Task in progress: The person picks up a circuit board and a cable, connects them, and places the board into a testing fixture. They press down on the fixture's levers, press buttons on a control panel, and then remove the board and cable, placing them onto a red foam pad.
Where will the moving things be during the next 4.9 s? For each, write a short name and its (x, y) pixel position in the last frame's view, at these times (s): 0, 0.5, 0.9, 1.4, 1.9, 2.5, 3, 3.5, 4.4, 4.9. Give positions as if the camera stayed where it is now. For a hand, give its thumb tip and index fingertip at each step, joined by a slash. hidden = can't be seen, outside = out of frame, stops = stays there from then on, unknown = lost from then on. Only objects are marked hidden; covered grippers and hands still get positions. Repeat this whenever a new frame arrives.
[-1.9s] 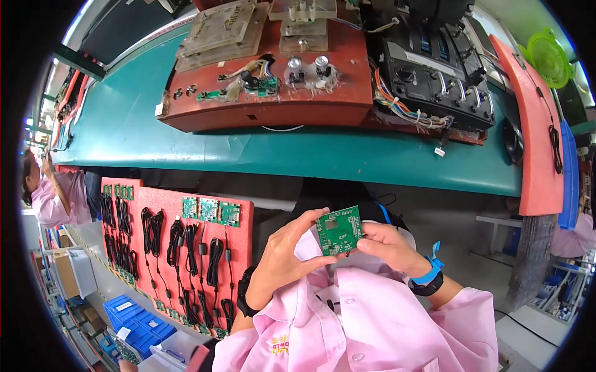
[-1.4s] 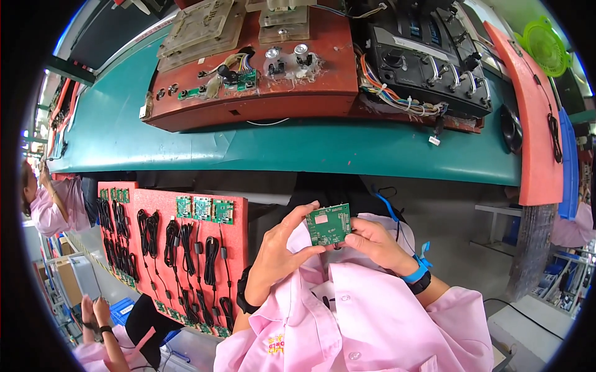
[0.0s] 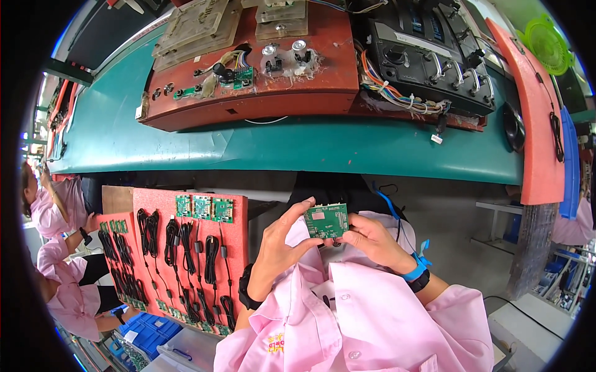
right hand: (344, 235)/(329, 224) (342, 235)/(329, 222) (344, 235)/(330, 226) (348, 229)/(334, 231) (347, 226)/(335, 231) (353, 219)/(336, 223) stops

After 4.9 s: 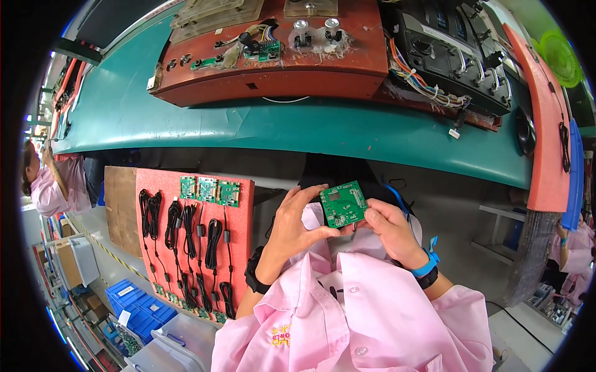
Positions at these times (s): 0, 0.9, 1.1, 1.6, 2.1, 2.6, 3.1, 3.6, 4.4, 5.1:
green circuit board: (344, 205) (344, 208) (345, 210) (347, 211) (359, 208) (355, 215) (352, 213) (352, 210) (353, 210) (340, 208)
bundled black USB cable: hidden hidden hidden hidden (372, 251) (366, 258) (363, 254) (364, 247) (359, 239) (354, 240)
right hand: (366, 212)/(350, 213) (363, 219)/(347, 210) (362, 218)/(348, 211) (364, 215)/(348, 209) (390, 224)/(363, 219) (386, 231)/(359, 226) (381, 228)/(357, 225) (378, 221)/(357, 220) (368, 215)/(354, 214) (360, 227)/(346, 221)

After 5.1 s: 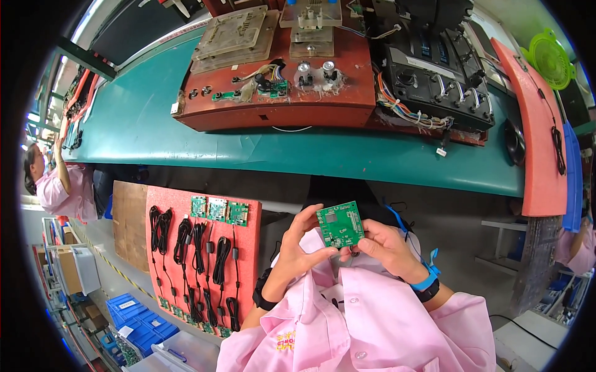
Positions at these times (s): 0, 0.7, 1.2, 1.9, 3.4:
green circuit board: (341, 225) (341, 226) (325, 222) (285, 203) (218, 28)
bundled black USB cable: (354, 253) (354, 255) (333, 256) (294, 256) (266, 235)
left hand: (337, 252)/(319, 206) (341, 257)/(319, 209) (346, 250)/(320, 205) (286, 239)/(277, 164) (218, 55)/(228, 37)
right hand: (359, 241)/(346, 236) (363, 234)/(347, 235) (352, 230)/(339, 218) (317, 216)/(309, 229) (256, 238)/(246, 233)

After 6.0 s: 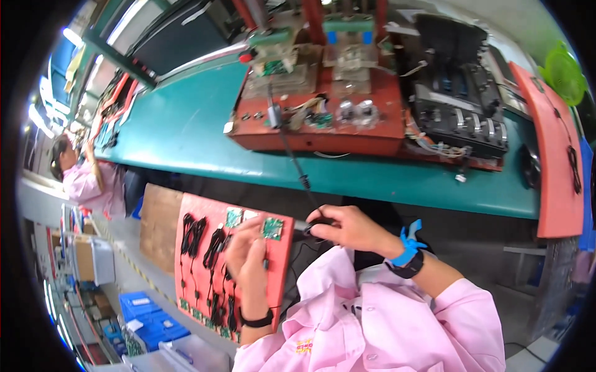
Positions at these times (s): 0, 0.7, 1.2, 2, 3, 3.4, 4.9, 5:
bundled black USB cable: (319, 226) (327, 220) (326, 218) (321, 222) (284, 222) (259, 210) (227, 183) (225, 183)
left hand: (257, 237)/(261, 235) (269, 231)/(277, 228) (241, 275)/(276, 272) (281, 226)/(291, 230) (241, 190)/(230, 182) (239, 156)/(237, 152) (237, 118)/(235, 107) (235, 119)/(233, 109)
right hand: (314, 230)/(311, 221) (317, 223)/(312, 215) (319, 208)/(312, 217) (313, 222)/(316, 223) (294, 222)/(286, 222) (323, 228)/(321, 226) (243, 120)/(255, 116) (237, 110)/(245, 106)

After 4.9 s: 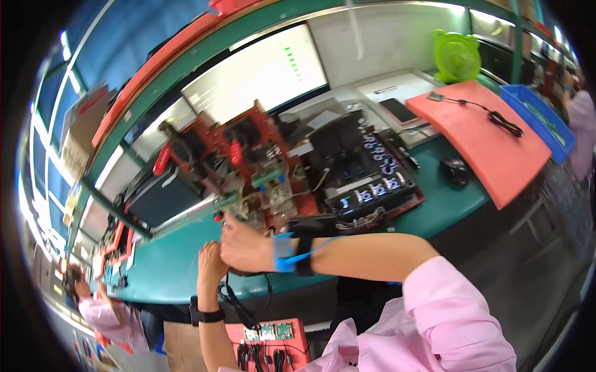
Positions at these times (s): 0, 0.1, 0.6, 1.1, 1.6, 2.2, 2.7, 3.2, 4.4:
bundled black USB cable: (237, 303) (235, 304) (234, 302) (235, 300) (235, 300) (224, 287) stops
left hand: (228, 254)/(224, 247) (227, 256)/(223, 248) (230, 255)/(227, 249) (222, 247)/(219, 252) (221, 252)/(221, 247) (231, 265)/(231, 253) (235, 266)/(234, 254) (237, 260)/(241, 242) (266, 245)/(263, 238)
right hand: (231, 255)/(238, 251) (225, 249)/(230, 245) (231, 251)/(236, 250) (229, 254)/(235, 251) (232, 253)/(234, 249) (239, 260)/(240, 252) (245, 263)/(248, 253) (262, 285)/(251, 264) (320, 287)/(319, 279)

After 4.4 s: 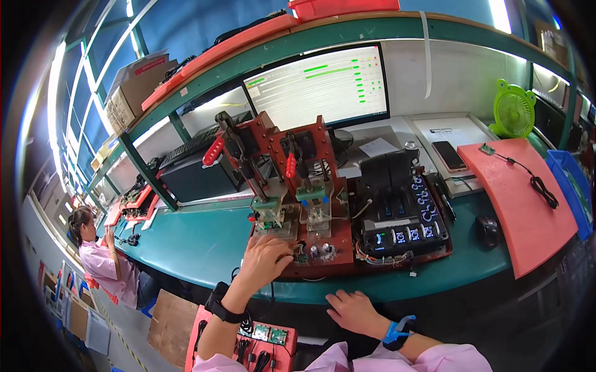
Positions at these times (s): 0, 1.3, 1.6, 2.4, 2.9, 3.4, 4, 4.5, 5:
left hand: (292, 256)/(291, 248) (282, 260)/(281, 248) (287, 263)/(281, 248) (326, 281)/(313, 246) (333, 280)/(323, 246) (324, 279)/(315, 246) (315, 281)/(309, 249) (314, 284)/(310, 249) (340, 310)/(335, 303)
right hand: (330, 308)/(331, 300) (314, 283)/(316, 260) (310, 283)/(308, 257) (343, 304)/(346, 293) (350, 297)/(354, 297) (347, 301)/(351, 301) (350, 302)/(354, 301) (351, 302)/(355, 301) (390, 289)/(397, 286)

